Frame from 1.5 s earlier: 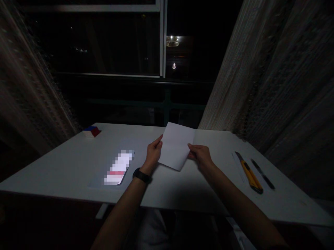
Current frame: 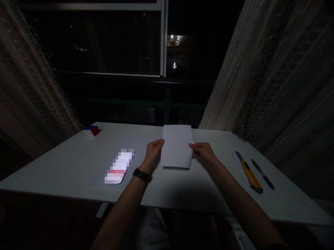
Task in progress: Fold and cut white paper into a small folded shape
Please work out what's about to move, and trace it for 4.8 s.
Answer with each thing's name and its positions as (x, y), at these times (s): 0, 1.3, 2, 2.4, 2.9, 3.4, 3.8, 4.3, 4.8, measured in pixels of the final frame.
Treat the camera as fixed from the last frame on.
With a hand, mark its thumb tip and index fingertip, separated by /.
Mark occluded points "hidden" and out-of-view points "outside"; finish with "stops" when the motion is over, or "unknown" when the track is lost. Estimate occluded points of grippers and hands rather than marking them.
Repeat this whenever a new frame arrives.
folded white paper sheet: (177, 146) (172, 150) (170, 149) (169, 149) (167, 148) (166, 147) stops
left hand: (165, 141)/(166, 140) (161, 139)/(169, 140) (159, 138)/(167, 139) (157, 138)/(165, 139) (155, 138)/(163, 138) (153, 137)/(161, 137) (153, 137)/(160, 136) (152, 137)/(159, 137) (151, 137)/(158, 137)
right hand: (188, 145)/(190, 150) (186, 148)/(186, 154) (184, 149)/(186, 157) (183, 150)/(184, 157) (182, 152)/(186, 160) (181, 152)/(184, 162) (181, 154)/(183, 161) (181, 154)/(184, 160) (180, 155)/(185, 161)

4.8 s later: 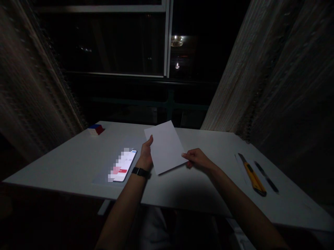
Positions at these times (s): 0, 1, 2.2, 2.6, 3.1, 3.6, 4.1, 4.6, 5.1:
folded white paper sheet: (166, 147) (178, 151) stops
left hand: (154, 137)/(160, 137) (169, 143)/(168, 138) (167, 143)/(168, 137) (168, 142)/(168, 136) (167, 143)/(168, 138) stops
right hand: (182, 155)/(187, 162) (191, 145)/(191, 150) (196, 141)/(189, 142) (197, 141)/(188, 142) (200, 140)/(192, 142) (199, 140)/(193, 142) (191, 144)/(192, 149) (192, 144)/(192, 148) (194, 143)/(194, 146)

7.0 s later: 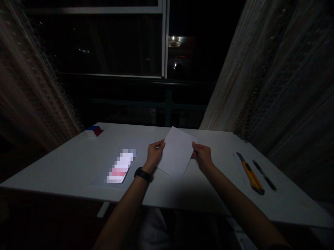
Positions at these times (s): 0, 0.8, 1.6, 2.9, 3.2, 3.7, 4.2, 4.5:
left hand: (165, 144)/(165, 140) (168, 144)/(166, 140) (167, 145)/(166, 139) (164, 143)/(163, 137) (164, 142)/(163, 138) (172, 147)/(173, 148) (173, 148)/(172, 144) (171, 146)/(171, 144)

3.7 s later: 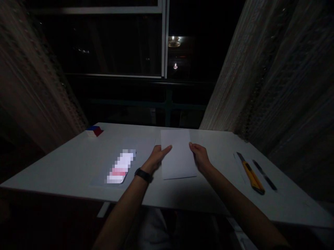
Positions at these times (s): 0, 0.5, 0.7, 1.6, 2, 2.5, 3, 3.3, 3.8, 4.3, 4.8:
folded white paper sheet: (177, 153) (175, 152) (175, 152) (188, 191) (187, 192) (188, 194) (188, 189) (187, 183) (189, 179) (188, 178) (198, 174)
left hand: (172, 147)/(173, 148) (173, 148)/(172, 144) (172, 146)/(171, 143) (178, 165)/(179, 165) (178, 170)/(177, 170) (179, 172)/(178, 173) (175, 169)/(173, 170) (174, 165)/(172, 166) (176, 162)/(177, 164) stops
right hand: (190, 144)/(189, 151) (188, 145)/(188, 152) (187, 146)/(188, 153) (189, 174)/(192, 175) (186, 172)/(190, 174) (189, 171)/(188, 172) (200, 166)/(199, 168) (201, 154)/(198, 156) (189, 153)/(190, 154) (191, 149)/(192, 151) (201, 145)/(203, 146)

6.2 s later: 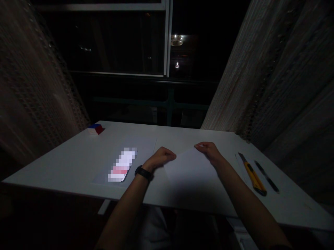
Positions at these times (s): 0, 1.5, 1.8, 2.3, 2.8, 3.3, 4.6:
folded white paper sheet: (191, 174) (183, 182) (183, 182) (183, 180) (187, 170) (190, 167) (180, 182)
left hand: (177, 158)/(176, 160) (179, 159)/(179, 161) (181, 160)/(180, 162) (178, 157)/(178, 160) (173, 151)/(173, 154) (172, 150)/(173, 154) (178, 159)/(179, 161)
right hand: (195, 147)/(196, 147) (186, 161)/(184, 163) (187, 162)/(183, 163) (198, 162)/(198, 164) (198, 145)/(195, 146) (200, 142)/(200, 144) (195, 162)/(193, 164)

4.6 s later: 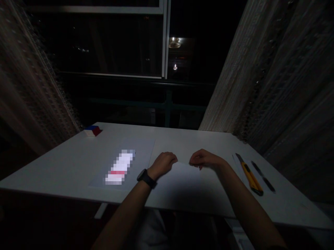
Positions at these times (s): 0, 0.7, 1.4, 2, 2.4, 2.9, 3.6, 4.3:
folded white paper sheet: (178, 183) (178, 184) (176, 175) (183, 183) (188, 179) (195, 176) (189, 167) (183, 162)
left hand: (177, 160)/(178, 163) (180, 160)/(179, 163) (171, 154)/(171, 157) (176, 161)/(177, 165) (175, 161)/(176, 164) (174, 160)/(174, 164) (172, 149)/(171, 151) (166, 146)/(166, 150)
right hand: (193, 164)/(191, 165) (187, 165)/(187, 167) (196, 151)/(193, 152) (183, 158)/(183, 160) (186, 153)/(186, 155) (195, 148)/(196, 149) (195, 149)/(196, 152) (200, 145)/(201, 149)

